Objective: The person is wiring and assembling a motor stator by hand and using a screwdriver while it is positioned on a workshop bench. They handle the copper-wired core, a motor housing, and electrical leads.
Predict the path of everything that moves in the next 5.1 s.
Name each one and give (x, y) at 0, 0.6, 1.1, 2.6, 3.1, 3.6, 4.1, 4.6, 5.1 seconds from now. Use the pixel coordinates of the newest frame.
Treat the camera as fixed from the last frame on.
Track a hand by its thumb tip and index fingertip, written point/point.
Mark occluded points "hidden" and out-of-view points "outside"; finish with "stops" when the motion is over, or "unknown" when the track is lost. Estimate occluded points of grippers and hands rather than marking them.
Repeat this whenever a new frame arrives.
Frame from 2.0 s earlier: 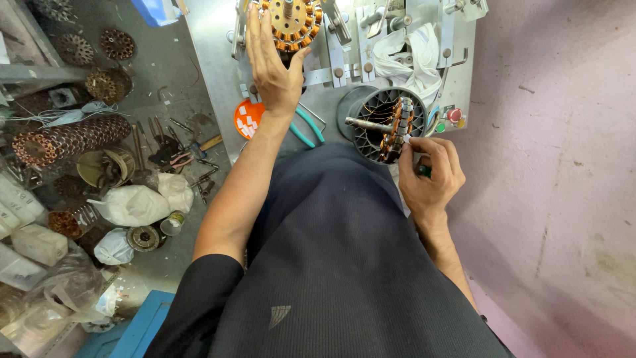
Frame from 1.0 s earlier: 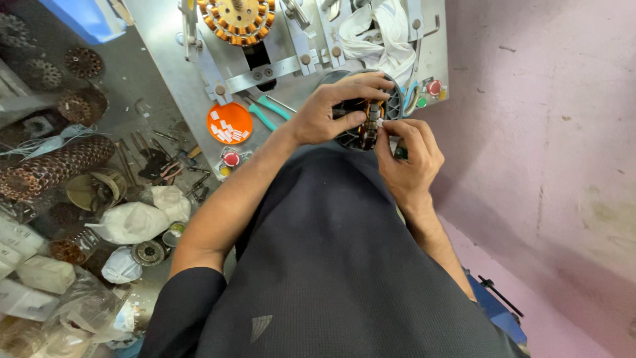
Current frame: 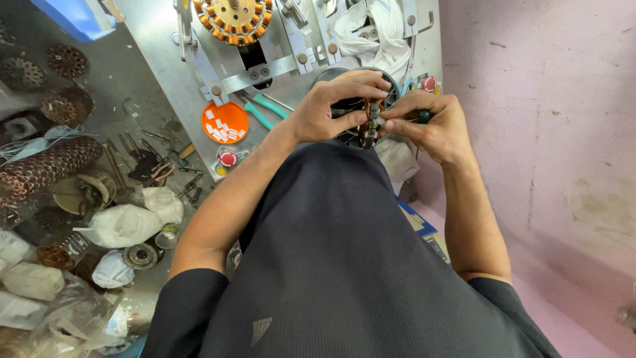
green-handled screwdriver: (422, 118) (415, 107) (429, 107) (421, 131) (440, 95) (417, 86) (478, 122) (424, 136) (445, 133)
left hand: (368, 121)/(382, 96) (364, 131)/(379, 92) (368, 158)/(383, 74) (372, 122)/(387, 96) (368, 111)/(385, 88) (369, 112)/(381, 89) (270, 109)/(264, 96) (241, 123)/(232, 115) (247, 118)/(242, 115)
right hand: (385, 124)/(388, 115) (376, 118)/(386, 109) (419, 109)/(438, 76) (399, 124)/(439, 124) (413, 95)/(464, 74) (392, 95)/(424, 60) (470, 105)/(513, 89) (410, 127)/(415, 108) (427, 124)/(423, 113)

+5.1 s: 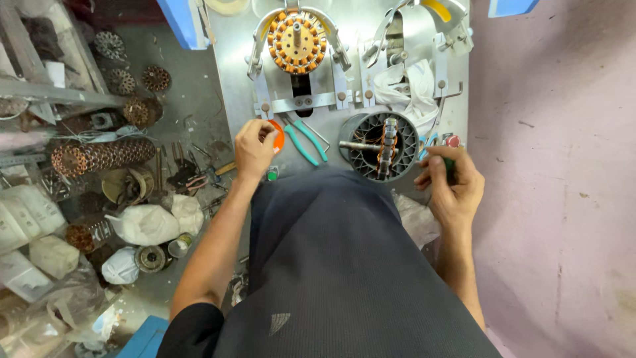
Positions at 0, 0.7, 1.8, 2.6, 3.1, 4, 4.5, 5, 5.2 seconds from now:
green-handled screwdriver: (448, 166) (399, 160) (404, 179) (408, 182) (421, 158) (427, 152) (458, 138) (446, 122) (448, 125)
small white insulation strip: hidden (356, 148) (380, 151) (388, 144) hidden hidden hidden hidden hidden
left hand: (275, 130)/(271, 127) (348, 148)/(347, 140) (370, 155)/(373, 142) (377, 147)/(392, 130) (380, 146)/(393, 130) (374, 158)/(394, 129) (371, 144)/(386, 97) (368, 134)/(370, 127) (348, 133)/(349, 128)
right hand: (433, 156)/(430, 146) (365, 149)/(369, 141) (383, 155)/(390, 149) (390, 149)/(395, 144) (393, 145)/(395, 136) (388, 149)/(397, 142) (438, 129)/(454, 107) (442, 122)/(460, 109) (422, 131)/(433, 119)

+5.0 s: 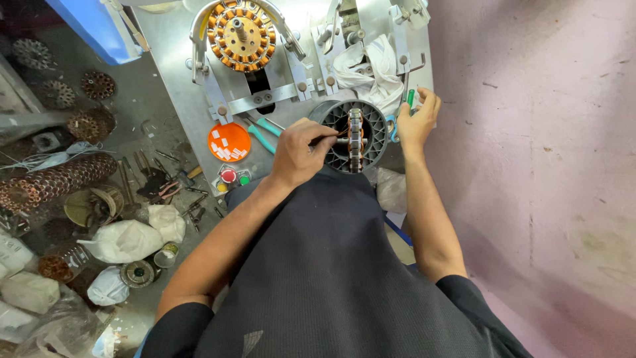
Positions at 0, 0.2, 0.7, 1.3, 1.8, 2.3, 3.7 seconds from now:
copper-wound stator with shaft: (355, 140) (355, 140) (375, 141) (335, 219) (273, 326) (197, 343) (95, 317)
left hand: (333, 139)/(334, 133) (313, 142)/(313, 137) (303, 169)/(302, 161) (349, 264)/(328, 201) (313, 353)/(235, 323) outside/(149, 347) (83, 326)/(87, 312)
right hand: (406, 105)/(421, 90) (387, 123)/(396, 109) (379, 157)/(384, 143) (358, 167)/(329, 172) (254, 271)/(256, 283) (169, 297)/(180, 313) (104, 263)/(107, 249)

